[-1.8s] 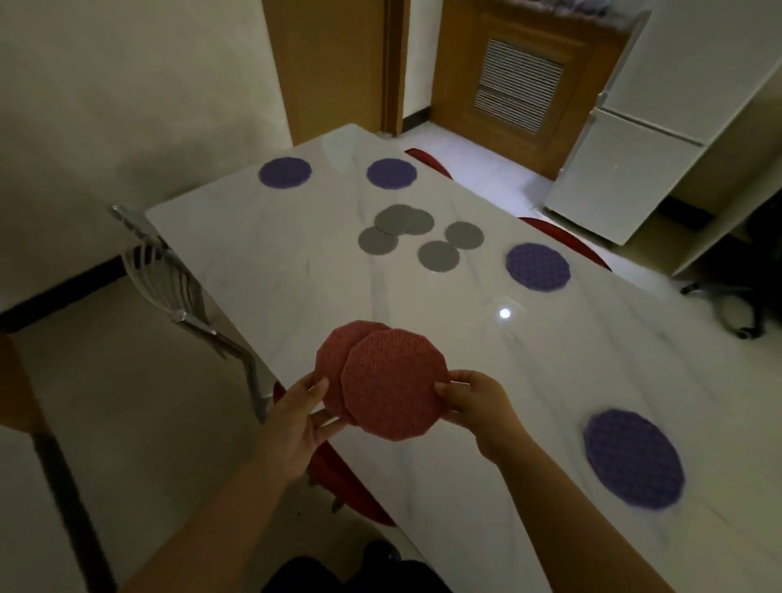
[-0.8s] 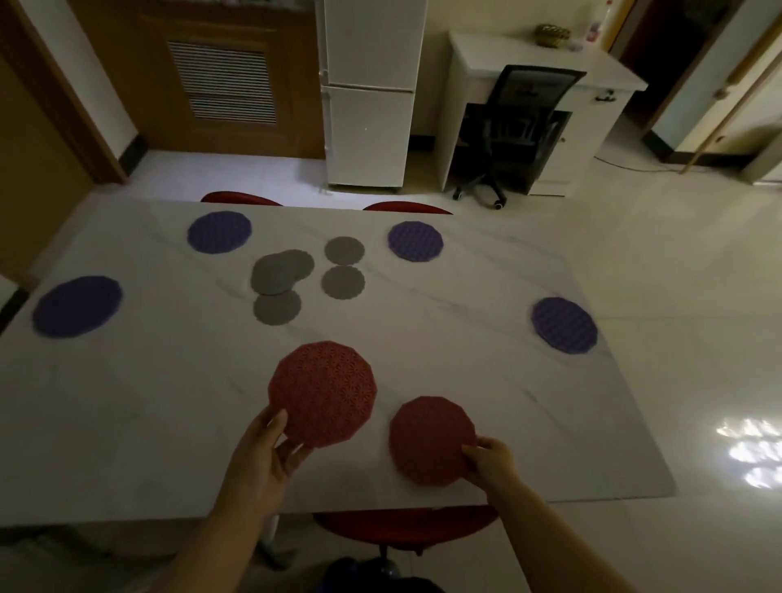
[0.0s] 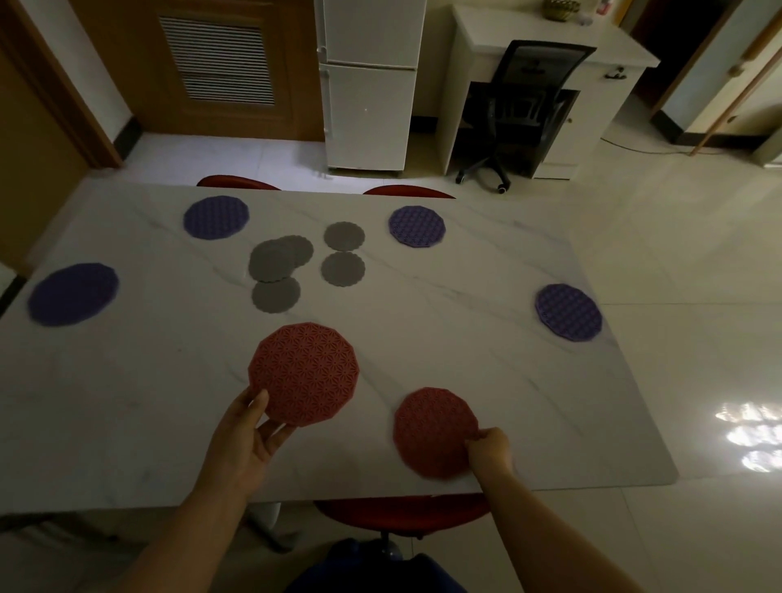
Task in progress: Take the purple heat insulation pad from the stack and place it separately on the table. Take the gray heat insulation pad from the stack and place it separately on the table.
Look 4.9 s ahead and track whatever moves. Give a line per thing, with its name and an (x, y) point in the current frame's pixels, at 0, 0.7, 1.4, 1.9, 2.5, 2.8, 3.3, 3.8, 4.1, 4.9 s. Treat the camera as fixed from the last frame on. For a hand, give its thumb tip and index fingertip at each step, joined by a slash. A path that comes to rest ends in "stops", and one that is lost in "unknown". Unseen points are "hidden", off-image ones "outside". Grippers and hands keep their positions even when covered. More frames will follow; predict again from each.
red polygonal heat pad: (303, 373) (281, 371) (138, 411) (142, 440) (145, 437) (149, 437) (134, 435) stops
left hand: (266, 391)/(270, 375) (238, 394)/(240, 377) (72, 417)/(86, 408) (75, 440)/(97, 433) (85, 441)/(88, 420) (89, 442)/(96, 424) (119, 380)/(131, 364) (222, 360)/(226, 338) (233, 335)/(236, 316) (245, 300)/(246, 303)
right hand: (468, 442)/(467, 440) (418, 370)/(420, 361) (183, 401)/(186, 390) (179, 438)/(188, 423) (178, 445)/(195, 422) (182, 444)/(198, 421) (268, 356)/(281, 345) (288, 293)/(305, 285) (276, 291)/(300, 281) (291, 296)/(295, 286)

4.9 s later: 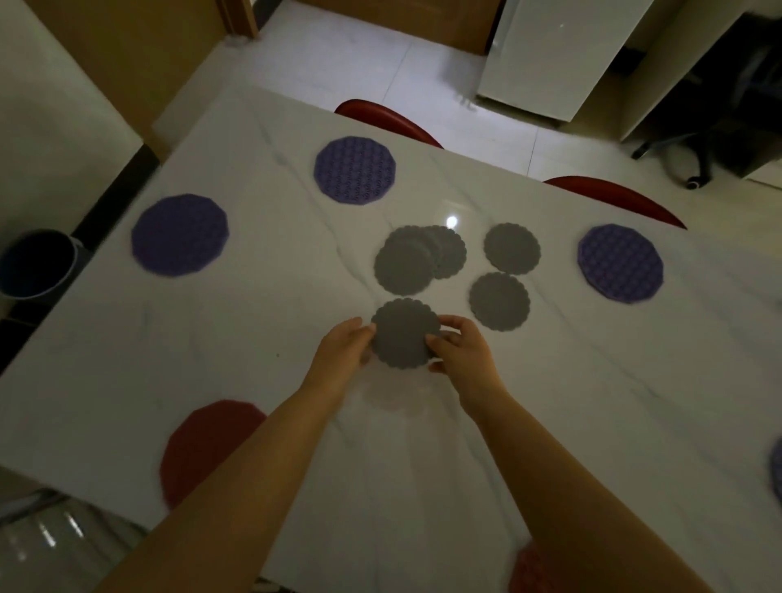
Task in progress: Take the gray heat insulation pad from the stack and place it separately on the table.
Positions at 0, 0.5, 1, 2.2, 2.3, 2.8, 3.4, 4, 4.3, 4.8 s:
gray scalloped heat pad: (406, 333) (357, 305) (349, 303) hidden hidden hidden hidden hidden hidden hidden
gray scalloped heat pad: (408, 258) (408, 258) (404, 260) (381, 312) (382, 312) (363, 299) (360, 302) hidden hidden hidden
gray scalloped heat pad: hidden hidden hidden (407, 255) (407, 255) (407, 256) (415, 245) (385, 301) (378, 300) (362, 295)
left hand: (370, 325)/(367, 319) (333, 309)/(339, 299) (326, 306)/(333, 296) (350, 318)/(362, 306) (350, 319)/(362, 307) (335, 311)/(344, 295) (334, 313)/(340, 295) (353, 311)/(363, 295) (354, 309)/(357, 294) (340, 308)/(345, 292)
right hand: (428, 336)/(435, 322) (405, 265)/(432, 237) (399, 272)/(432, 245) (404, 307)/(405, 283) (405, 306)/(405, 281) (415, 262)/(443, 244) (441, 237)/(440, 231) (414, 298)/(418, 292) (406, 290)/(415, 279) (433, 267)/(474, 245)

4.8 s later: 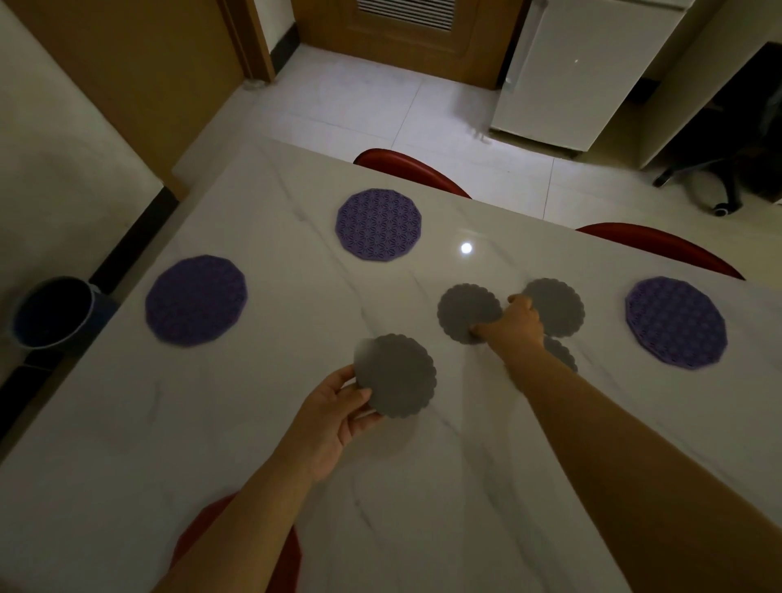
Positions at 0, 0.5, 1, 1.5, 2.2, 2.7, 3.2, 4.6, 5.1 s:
gray scalloped heat pad: (395, 375) (414, 385) hidden hidden hidden hidden hidden hidden hidden
gray scalloped heat pad: (469, 313) (480, 360) (492, 430) (492, 417) (484, 401) hidden hidden hidden hidden
gray scalloped heat pad: (556, 357) (556, 357) (556, 357) (556, 357) (552, 364) (481, 397) (468, 389) hidden hidden
gray scalloped heat pad: (555, 306) (555, 306) (555, 306) (555, 306) (555, 306) (555, 306) (555, 306) (492, 412) (505, 499)
left hand: (369, 389)/(373, 365) (392, 394)/(397, 373) (432, 412)/(441, 389) (424, 407)/(434, 385) (420, 400)/(428, 381) (442, 402)/(446, 379) (432, 392)/(445, 374) (449, 418)/(445, 377) (477, 507)/(475, 457)
right hand: (466, 329)/(510, 302) (505, 344)/(499, 343) (503, 396)/(506, 372) (517, 373)/(533, 362) (580, 357)/(581, 352) (511, 388)/(516, 386) (489, 385)/(502, 357) (524, 410)/(529, 393) (542, 497)/(562, 464)

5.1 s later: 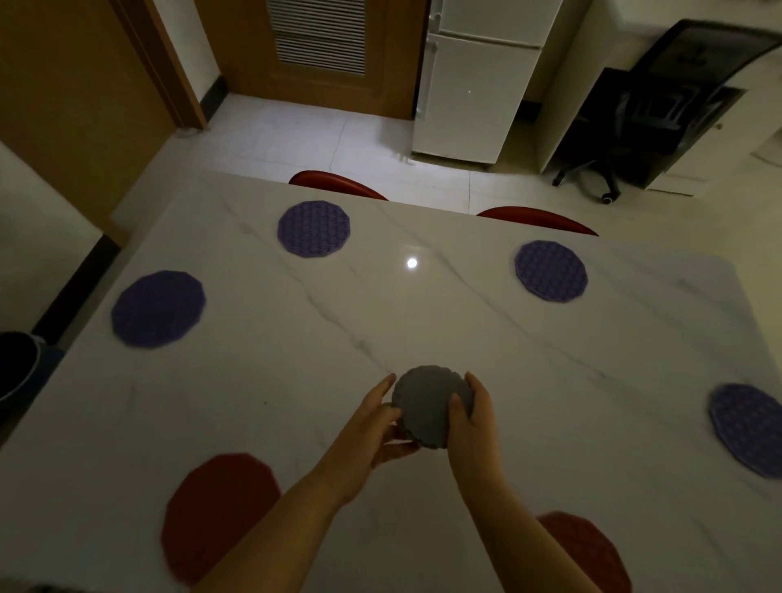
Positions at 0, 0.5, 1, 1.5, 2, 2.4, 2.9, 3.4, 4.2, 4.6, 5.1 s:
gray scalloped heat pad: hidden hidden hidden (339, 546) (185, 563) (207, 564) (451, 573) outside outside stops
gray scalloped heat pad: (433, 406) (430, 422) (427, 454) (423, 513) (337, 537) (329, 539) stops
left hand: (406, 404)/(404, 375) (415, 429)/(404, 395) (392, 466)/(392, 430) (315, 583)/(319, 524) outside/(155, 551) outside/(176, 544) outside/(409, 531) outside outside/(614, 589) outside/(728, 576) outside
right hand: (455, 393)/(470, 372) (457, 410)/(457, 389) (456, 464)/(464, 426) (463, 517)/(462, 522) (358, 535)/(366, 527) (364, 541)/(381, 516) (500, 591)/(501, 532) outside outside outside outside

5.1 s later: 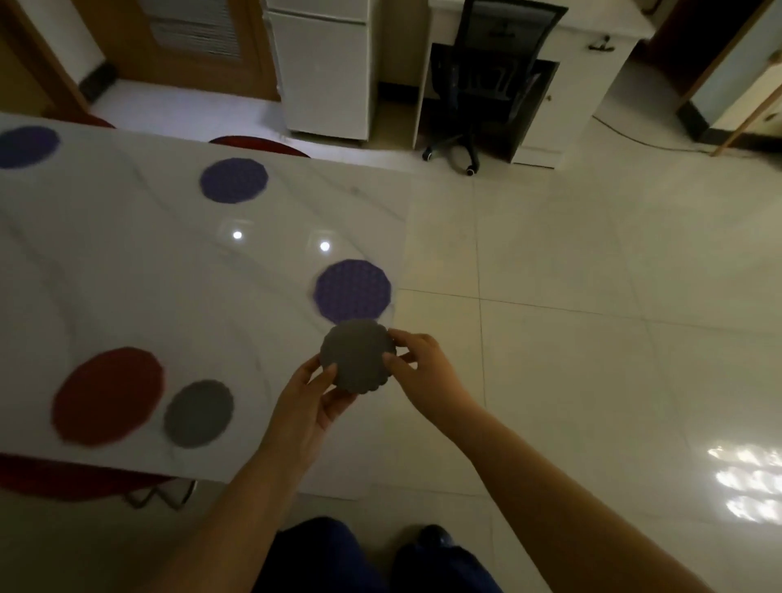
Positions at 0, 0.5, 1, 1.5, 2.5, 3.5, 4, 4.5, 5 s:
gray scalloped heat pad: hidden hidden hidden hidden hidden (241, 126) (231, 169) (227, 170) (196, 163)
gray scalloped heat pad: hidden hidden (318, 238) (344, 253) (331, 123) (206, 71) (165, 138) (178, 164) (174, 161)
gray scalloped heat pad: (358, 356) (386, 290) (384, 226) (369, 239) stops
left hand: (337, 368)/(335, 352) (358, 298)/(358, 293) (302, 252)/(300, 246) (338, 271)/(327, 274) (326, 139)/(314, 152) (252, 113)/(247, 120) (245, 154)/(241, 151) (242, 154)/(237, 152) (210, 147)/(203, 147)
right hand: (383, 352)/(386, 329) (408, 275)/(411, 274) (395, 214)/(397, 213) (376, 218)/(368, 216) (332, 109)/(315, 113) (190, 73)/(188, 74) (149, 138)/(148, 146) (158, 163)/(155, 171) (138, 139)/(129, 155)

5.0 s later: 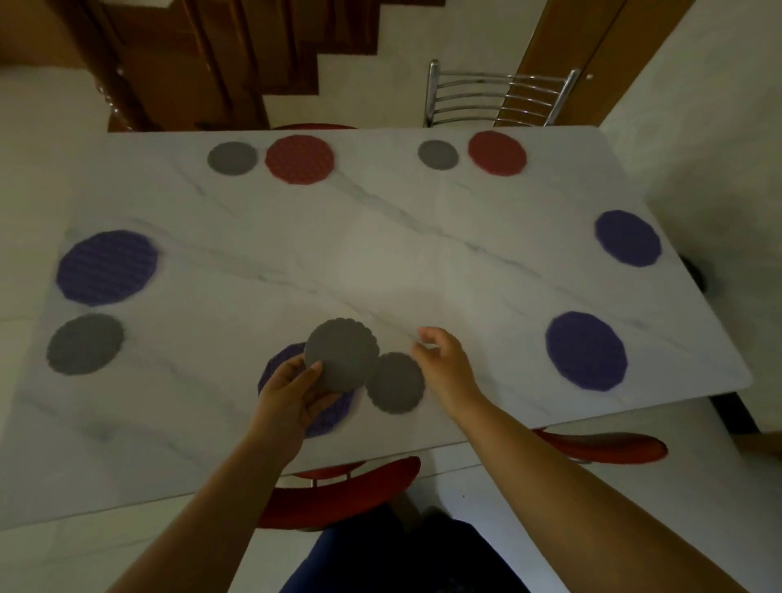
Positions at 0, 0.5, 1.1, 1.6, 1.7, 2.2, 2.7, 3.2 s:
gray scalloped heat pad: hidden hidden (615, 323) (603, 322) (602, 323) (621, 310) (661, 232) (629, 187)
gray scalloped heat pad: (341, 355) (465, 320) (641, 313) (647, 343) (647, 345) (644, 351) stops
left hand: (316, 365)/(323, 358) (448, 326)/(447, 322) (608, 332)/(615, 325) (584, 331)/(589, 325) (582, 331)/(588, 327) (600, 315)/(605, 310) (587, 284)/(594, 277) (561, 280)/(572, 276)
right hand: (415, 342)/(419, 327) (496, 309)/(496, 285) (677, 301)/(680, 297) (677, 334)/(673, 333) (678, 337)/(674, 335) (666, 293)/(653, 298) (682, 236)/(686, 232) (640, 188)/(644, 183)

